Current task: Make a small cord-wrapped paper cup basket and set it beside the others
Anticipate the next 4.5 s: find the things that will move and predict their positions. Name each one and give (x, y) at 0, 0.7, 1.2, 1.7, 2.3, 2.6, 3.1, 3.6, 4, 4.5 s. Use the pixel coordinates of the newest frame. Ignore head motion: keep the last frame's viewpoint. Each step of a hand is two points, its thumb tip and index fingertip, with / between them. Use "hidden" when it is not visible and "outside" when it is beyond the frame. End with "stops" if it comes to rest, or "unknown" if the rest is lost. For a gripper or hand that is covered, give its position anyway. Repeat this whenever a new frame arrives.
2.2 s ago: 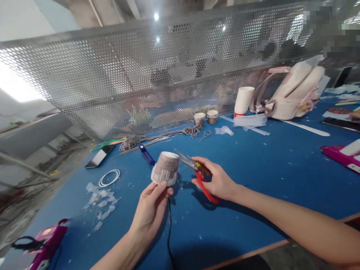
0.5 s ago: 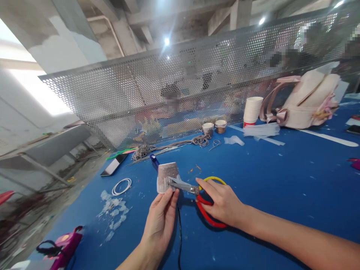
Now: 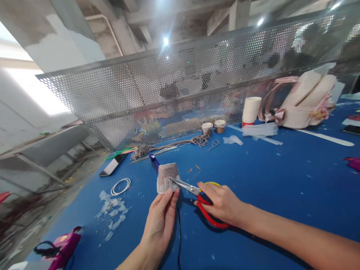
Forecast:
cord-wrapped paper cup with white lace trim: (168, 178) (168, 177) (170, 177) (170, 177) (172, 177) (173, 180) (175, 181) (175, 182) stops
scissors with red and yellow handles: (200, 194) (203, 190) (202, 190) (204, 186) (206, 187) (207, 187) (208, 184) (208, 186) stops
left hand: (171, 191)/(168, 191) (172, 189)/(169, 191) (174, 190)/(174, 188) (174, 189)/(174, 187) (176, 190)/(176, 182) (176, 193)/(178, 187) (175, 191)/(178, 187) (175, 193)/(179, 191) (174, 194)/(177, 196) (174, 196)/(177, 197)
right hand: (197, 202)/(196, 185) (201, 198)/(198, 180) (202, 196)/(199, 180) (202, 194)/(200, 178) (206, 193)/(201, 176) (209, 191)/(202, 178) (211, 189)/(203, 175) (211, 189)/(204, 178) (209, 194)/(203, 180) (208, 195)/(204, 182)

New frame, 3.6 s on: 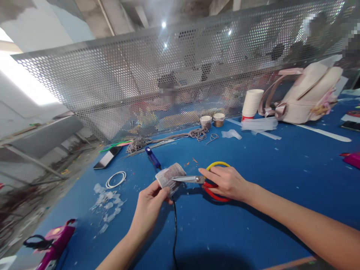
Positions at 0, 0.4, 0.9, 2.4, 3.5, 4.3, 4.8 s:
cord-wrapped paper cup with white lace trim: (170, 176) (171, 177) (171, 178) (169, 173) (178, 181) (165, 174) (165, 174)
scissors with red and yellow handles: (205, 180) (204, 182) (204, 182) (201, 188) (194, 167) (198, 183) (199, 184)
left hand: (171, 187)/(175, 185) (170, 188)/(173, 190) (169, 190)/(173, 191) (170, 181)/(172, 180) (169, 180)/(176, 177) (170, 183)/(174, 180) (170, 183)/(175, 182)
right hand: (207, 183)/(200, 171) (205, 188)/(200, 174) (204, 189)/(200, 175) (195, 198)/(194, 189) (188, 176)/(188, 162) (202, 185)/(195, 172) (202, 187)/(195, 174)

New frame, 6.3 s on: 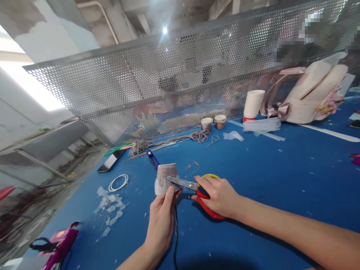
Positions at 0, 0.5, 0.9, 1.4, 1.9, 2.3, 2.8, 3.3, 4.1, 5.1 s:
cord-wrapped paper cup with white lace trim: (166, 178) (166, 175) (164, 176) (173, 177) (173, 179) (174, 180) (177, 185) stops
scissors with red and yellow handles: (199, 189) (201, 195) (209, 180) (206, 182) (207, 182) (208, 181) (210, 184) (209, 183) (205, 188) (206, 190)
left hand: (173, 186)/(178, 185) (169, 187)/(173, 184) (166, 184)/(170, 186) (174, 188)/(177, 181) (172, 188)/(176, 181) (172, 188)/(176, 184) (173, 189)/(179, 189) (173, 187)/(178, 185) stops
right hand: (194, 196)/(195, 180) (193, 204)/(194, 194) (201, 186)/(201, 175) (206, 186)/(201, 172) (206, 186)/(201, 171) (208, 184)/(203, 171) (208, 189)/(204, 174) (208, 190)/(203, 174) (201, 197)/(201, 179) (200, 199)/(203, 186)

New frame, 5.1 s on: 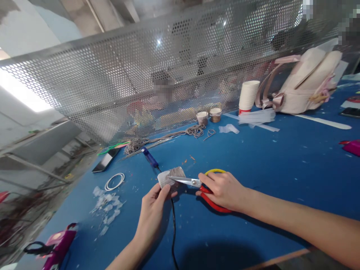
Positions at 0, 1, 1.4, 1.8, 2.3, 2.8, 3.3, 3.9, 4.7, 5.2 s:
cord-wrapped paper cup with white lace trim: (172, 178) (175, 181) (177, 172) (175, 169) (164, 156) (161, 160) (164, 162) (174, 157) (177, 137) (174, 135)
scissors with red and yellow handles: (202, 184) (204, 162) (182, 171) (176, 159) (189, 161) (187, 171) (187, 169) (203, 149) (217, 153) (217, 153)
left hand: (170, 183)/(175, 181) (174, 182)/(172, 175) (177, 182)/(176, 169) (175, 165)/(181, 164) (160, 161)/(160, 156) (164, 167)/(159, 166) (168, 171)/(161, 171) (169, 161)/(174, 163) (171, 143)/(174, 137) (165, 148)/(167, 143)
right hand: (196, 193)/(200, 181) (200, 169)/(202, 160) (180, 172)/(185, 164) (182, 169)/(181, 151) (192, 169)/(189, 154) (193, 179)/(187, 163) (193, 177)/(187, 163) (205, 153)/(201, 145) (183, 139)/(182, 141) (180, 142)/(181, 144)

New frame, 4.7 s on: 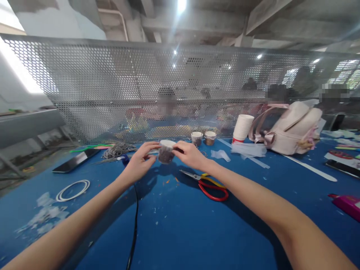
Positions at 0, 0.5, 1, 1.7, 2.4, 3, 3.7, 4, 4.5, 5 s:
cord-wrapped paper cup with white lace trim: (166, 151) (164, 149) (163, 159) (161, 170) (148, 161) (152, 164) (159, 164) (155, 161) stops
left hand: (157, 157)/(163, 151) (149, 162)/(154, 156) (149, 154)/(146, 143) (158, 163)/(160, 156) (142, 151)/(149, 154) (156, 173)/(147, 151) (161, 172)/(156, 158) (156, 167)/(155, 158) (160, 170)/(153, 160) (157, 168)/(150, 160)
right hand: (172, 156)/(170, 158) (168, 158)/(168, 160) (163, 160)/(163, 161) (160, 154)/(159, 150) (152, 217)/(158, 208) (161, 167)/(164, 173) (160, 162)/(165, 151) (165, 181)/(158, 172) (165, 164)/(165, 166) (165, 164)/(166, 167)

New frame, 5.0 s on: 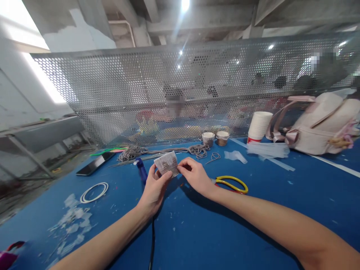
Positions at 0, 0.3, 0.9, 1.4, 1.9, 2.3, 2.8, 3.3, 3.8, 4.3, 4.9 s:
cord-wrapped paper cup with white lace trim: (168, 165) (167, 166) (174, 174) (175, 172) (170, 189) (172, 192) (154, 201) (165, 207) (172, 168) (176, 172) (164, 167)
left hand: (171, 170)/(164, 162) (173, 171)/(161, 161) (183, 185)/(165, 163) (175, 183)/(168, 163) (161, 194)/(162, 194) (165, 202)/(165, 204) (136, 220)/(138, 217) (153, 212)/(152, 198) (188, 176)/(183, 167) (186, 178)/(180, 169) (171, 166)/(170, 163)
right hand: (179, 167)/(180, 169) (184, 157)/(185, 167) (170, 184)/(176, 160) (181, 184)/(173, 159) (172, 208)/(164, 178) (170, 208)/(169, 173) (190, 204)/(187, 215) (152, 251)/(157, 192) (169, 191)/(166, 183) (170, 196)/(171, 192) (179, 206)/(189, 221)

